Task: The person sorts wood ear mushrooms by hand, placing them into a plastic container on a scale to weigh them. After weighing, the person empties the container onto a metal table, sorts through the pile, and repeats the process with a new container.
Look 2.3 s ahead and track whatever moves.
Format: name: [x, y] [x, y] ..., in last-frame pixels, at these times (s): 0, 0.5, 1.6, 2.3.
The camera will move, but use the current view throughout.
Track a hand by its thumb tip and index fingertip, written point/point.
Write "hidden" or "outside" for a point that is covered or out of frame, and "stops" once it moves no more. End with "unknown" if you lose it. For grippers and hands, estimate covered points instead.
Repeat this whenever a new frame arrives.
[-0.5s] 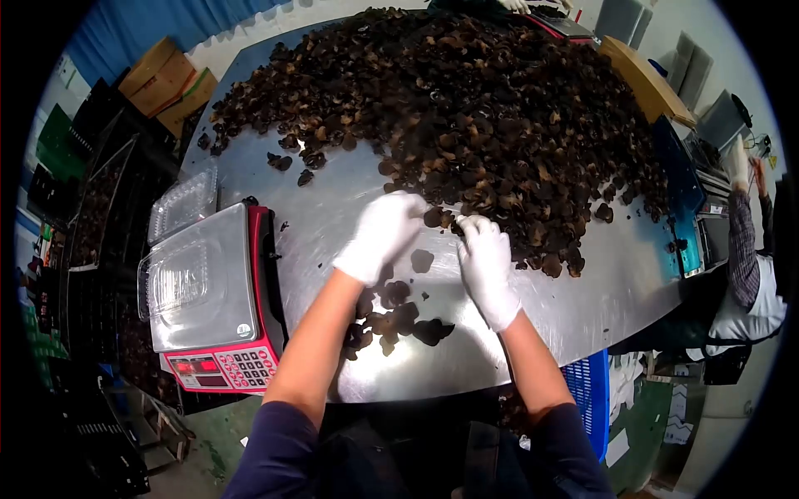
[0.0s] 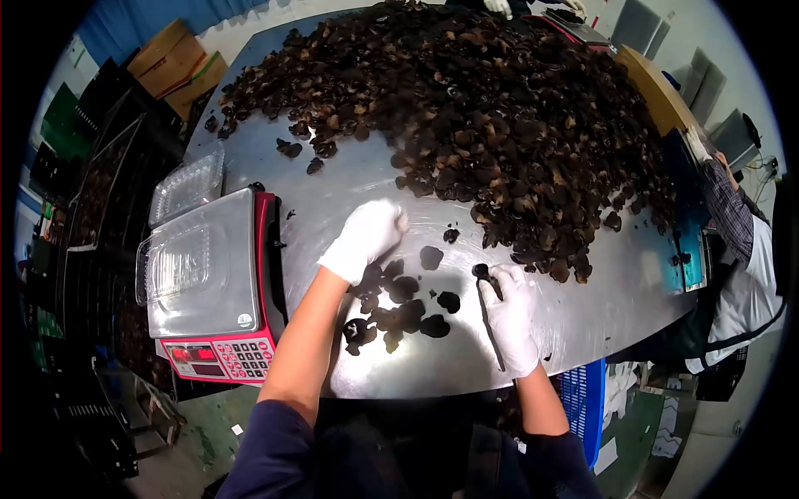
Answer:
small bunch of wood ear mushrooms: [395, 312] [395, 312] [375, 294] [373, 288]
dark wood ear mushroom: [481, 271] [443, 293] hidden hidden
left hand: [398, 234]/[401, 228] [394, 252]/[399, 243] [409, 347]/[413, 318] [478, 224]/[474, 218]
right hand: [482, 286]/[489, 276] [463, 260]/[461, 245] [441, 295]/[434, 282] [537, 260]/[541, 246]

